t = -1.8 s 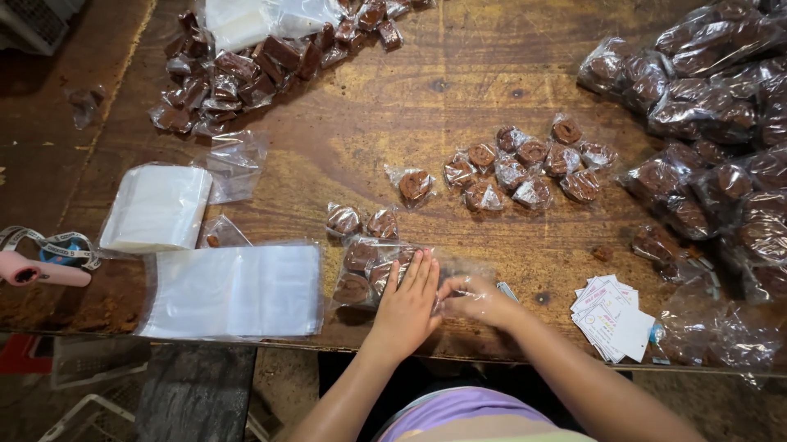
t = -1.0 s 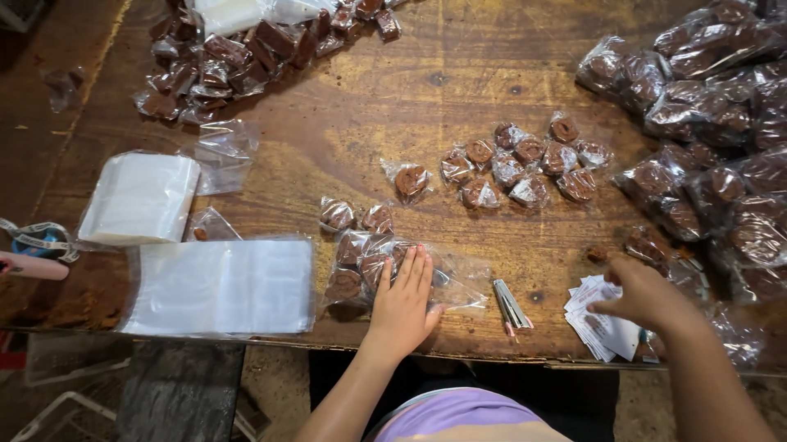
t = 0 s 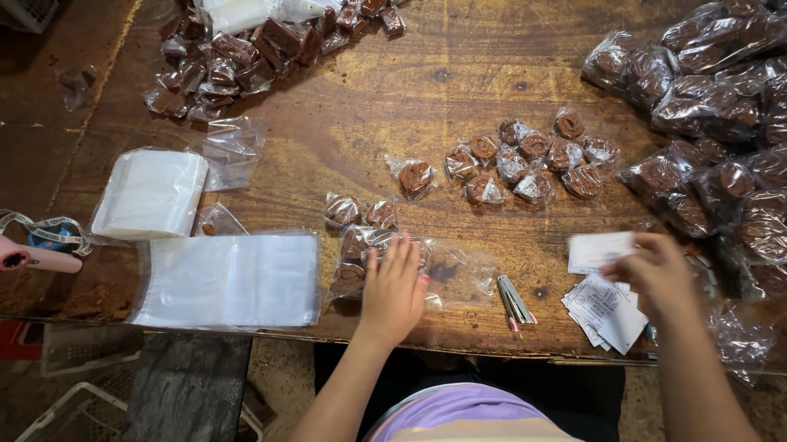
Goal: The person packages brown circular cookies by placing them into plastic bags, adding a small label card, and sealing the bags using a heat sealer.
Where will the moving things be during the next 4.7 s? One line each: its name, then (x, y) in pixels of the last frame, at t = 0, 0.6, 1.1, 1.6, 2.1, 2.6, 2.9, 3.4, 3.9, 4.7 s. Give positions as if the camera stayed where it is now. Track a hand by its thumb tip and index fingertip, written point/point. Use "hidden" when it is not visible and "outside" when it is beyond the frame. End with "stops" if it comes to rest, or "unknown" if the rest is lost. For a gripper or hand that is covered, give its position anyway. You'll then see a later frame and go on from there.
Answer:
white label card: (605, 248) (430, 266) (431, 263) (421, 266) (420, 262) (418, 267) (405, 265) stops
left hand: (430, 276)/(418, 242) (420, 275)/(406, 240) (413, 274)/(400, 241) (400, 275)/(390, 240) (388, 272)/(380, 240) (388, 273)/(380, 241) (387, 274)/(381, 241) (388, 275)/(383, 242) (388, 274)/(382, 242) (409, 285)/(403, 246)
right hand: (620, 265)/(623, 255) (450, 271)/(450, 263) (446, 267)/(446, 259) (435, 267)/(437, 262) (423, 264)/(427, 261) (422, 268)/(424, 260) (413, 271)/(426, 276) (423, 281)/(424, 287) (435, 269)/(429, 282) (421, 269)/(426, 280)

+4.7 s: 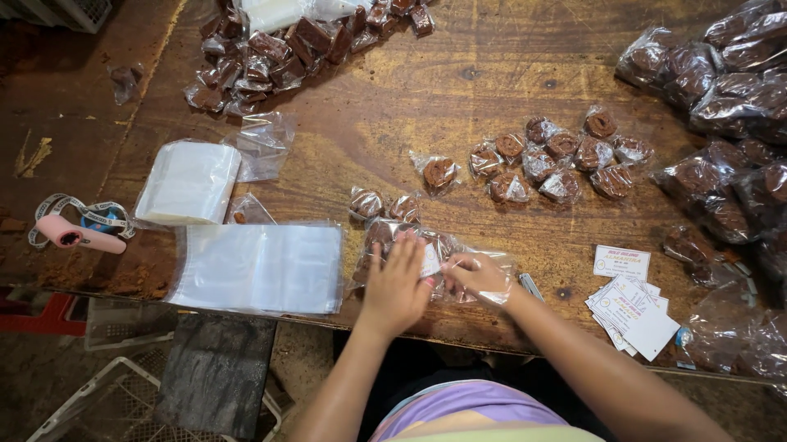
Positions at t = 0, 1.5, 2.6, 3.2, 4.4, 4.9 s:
clear bag filled with cookies: (408, 259) (475, 282) (489, 282) (484, 300) (474, 308) (492, 299)
small metal and pink stapler: (531, 287) (531, 287) hidden hidden (505, 298) (532, 294)
left hand: (428, 279)/(423, 241) (469, 320)/(492, 315) (496, 301)/(488, 271) (495, 315)/(466, 315) (480, 314)/(478, 280) (497, 321)/(492, 303)
right hand: (441, 264)/(445, 275) (585, 265)/(571, 260) (491, 300)/(483, 293) (494, 284)/(489, 289) (479, 288)/(491, 303) (515, 284)/(505, 303)

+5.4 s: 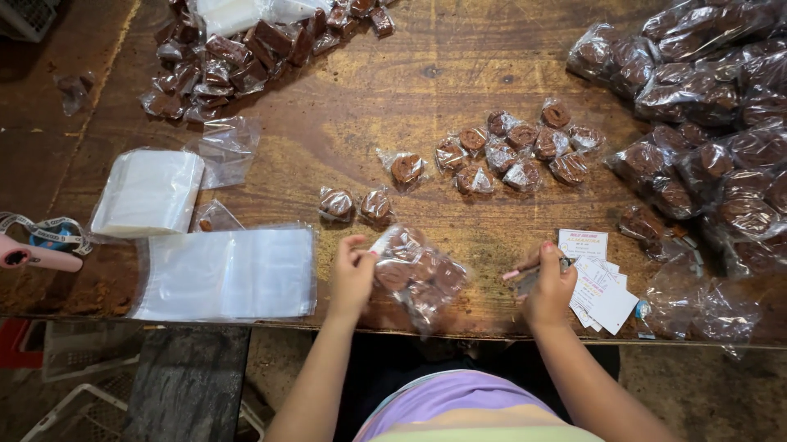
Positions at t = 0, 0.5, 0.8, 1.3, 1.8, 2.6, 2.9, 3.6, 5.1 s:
clear bag filled with cookies: (416, 275) (404, 269) (390, 267) stops
small metal and pink stapler: (541, 270) (512, 297) (486, 298) (465, 288) (452, 305) (452, 327) (444, 320) (464, 333) (467, 344)
strip of staples: hidden hidden hidden hidden hidden hidden hidden (651, 256) (479, 310)
left hand: (377, 258)/(369, 240) (387, 271)/(384, 252) (475, 326)/(472, 326) (454, 300)/(454, 284) (428, 277)/(441, 263) (458, 320)/(462, 318) (451, 307)/(453, 306) (477, 323)/(485, 322) (483, 330)/(485, 326)
right hand: (548, 241)/(531, 269) (508, 265)/(506, 276) (471, 282)/(481, 302) (470, 301)/(465, 276) (465, 335)/(448, 314) (693, 242)/(687, 236) (688, 270)/(690, 252) (662, 259)/(663, 248) (482, 313)/(482, 316)

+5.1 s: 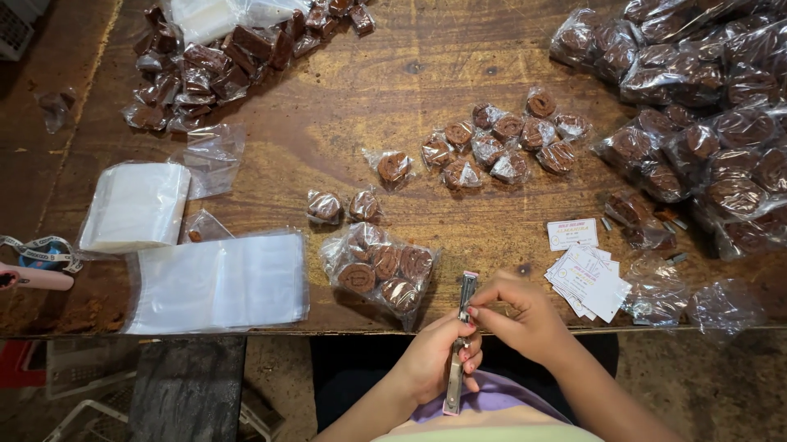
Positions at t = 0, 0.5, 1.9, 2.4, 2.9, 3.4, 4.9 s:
clear bag filled with cookies: (379, 270) (379, 270) (383, 269) (391, 267) (443, 272) (468, 274) (490, 286)
small metal and pink stapler: (460, 341) (455, 344) (516, 281) (500, 273) (491, 237) (483, 283) (527, 248)
left hand: (475, 327)/(477, 322) (467, 321)/(479, 315) (325, 257)/(322, 244) (355, 251)/(346, 242) (429, 256)/(426, 244) (468, 288)/(465, 254) (485, 313)/(478, 312)
right hand: (471, 310)/(472, 313) (481, 316)/(465, 324) (505, 258)/(493, 261) (514, 263)/(498, 255) (481, 248)/(489, 219) (471, 276)/(482, 273) (520, 254)/(527, 226)

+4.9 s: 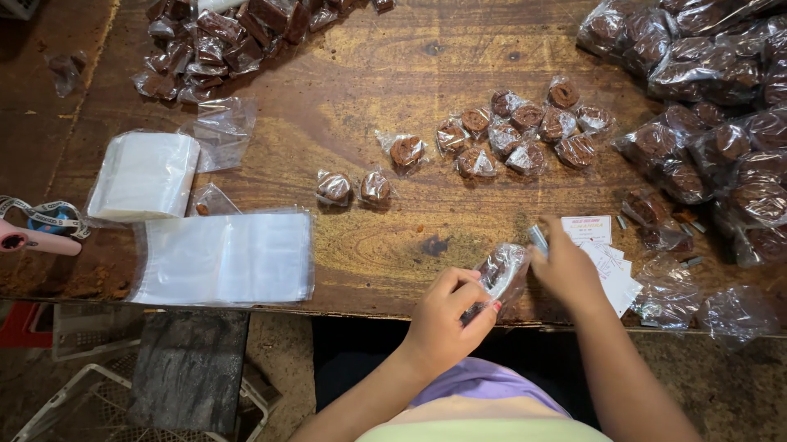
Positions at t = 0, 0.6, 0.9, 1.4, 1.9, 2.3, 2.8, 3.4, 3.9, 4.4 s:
clear bag filled with cookies: (498, 277) (481, 285) (679, 112) hidden hidden hidden hidden hidden hidden hidden
small metal and pink stapler: (539, 242) (519, 253) stops
clear plastic bag: hidden hidden (225, 254) (222, 251) (277, 250) (321, 251) (350, 247) (377, 260) (378, 256) (379, 253)
wrapped round brown cookie: (526, 158) (526, 158) (526, 158) (526, 158) (526, 158) (526, 158) (526, 158) (526, 158) (516, 154) (475, 250)
wrapped round brown cookie: (557, 124) (557, 124) (557, 124) (548, 122) (492, 194) (476, 206) (447, 265) hidden hidden hidden
wrapped round brown cookie: (574, 151) (574, 151) (574, 151) (566, 149) (480, 229) (475, 228) (463, 282) hidden hidden hidden
wrapped round brown cookie: (594, 119) (594, 119) (594, 119) (594, 119) (594, 119) (594, 119) (594, 119) (532, 208) hidden hidden
left hand: (492, 304)/(485, 302) (430, 253)/(432, 258) (334, 245)/(336, 246) (283, 264)/(292, 258) (343, 251)/(348, 251) (391, 269)/(392, 263) (413, 285)/(418, 237) (427, 286)/(435, 240) (428, 279)/(434, 239) (430, 280)/(434, 232)
right hand: (530, 248)/(540, 219) (495, 288)/(485, 249) (689, 143)/(691, 133) (556, 108)/(568, 99) (486, 208)/(490, 187) (477, 236)/(471, 207) (449, 255)/(432, 261) (503, 225)/(503, 209) (526, 147)/(525, 125) (471, 238)/(449, 221)

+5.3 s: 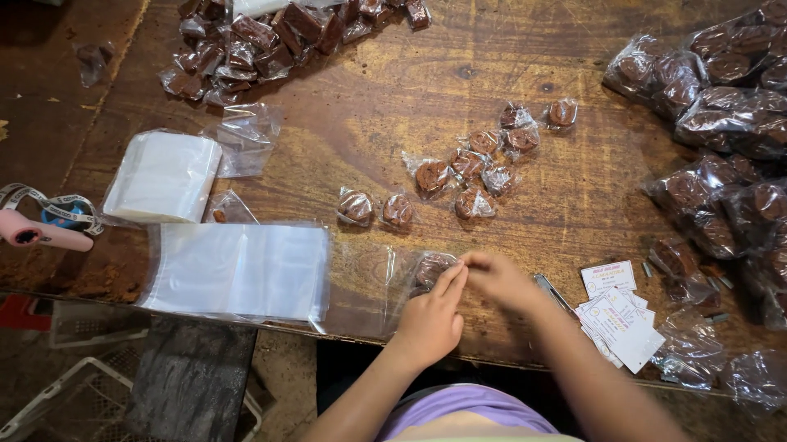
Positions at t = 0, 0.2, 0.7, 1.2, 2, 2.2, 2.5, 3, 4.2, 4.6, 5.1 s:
clear plastic bag: (403, 289) (402, 286) (402, 282) (415, 287) (416, 279) (417, 289) (414, 294) (430, 301) (409, 286) (408, 282) (388, 274)
wrapped round brown cookie: (475, 204) (475, 204) (463, 207) (481, 305) hidden hidden hidden hidden hidden hidden hidden
wrapped round brown cookie: (469, 165) (469, 165) (469, 165) (469, 165) (469, 165) (469, 165) (469, 165) (469, 165) (451, 174) hidden hidden
wrapped round brown cookie: (484, 142) (484, 142) (484, 142) (484, 142) (484, 142) (484, 142) (484, 142) (484, 142) (484, 142) (471, 131) (494, 226)
left hand: (453, 319)/(467, 269) (454, 316)/(467, 272) (453, 318)/(469, 276) (453, 323)/(469, 275) (472, 346)/(493, 311) (487, 372)/(519, 329) (480, 358)/(510, 335) (431, 287)/(425, 252) (394, 291)/(378, 240) (393, 287)/(379, 237) (465, 320)/(447, 311)
right hand: (465, 272)/(458, 262) (497, 196)/(487, 185) (474, 206)/(451, 188) (479, 300)/(465, 283) (456, 307)/(455, 278) (438, 304)/(431, 289) (416, 295)/(418, 264) (430, 327)/(431, 305) (450, 188)/(457, 164) (470, 154)/(475, 138) (504, 245)/(492, 228)

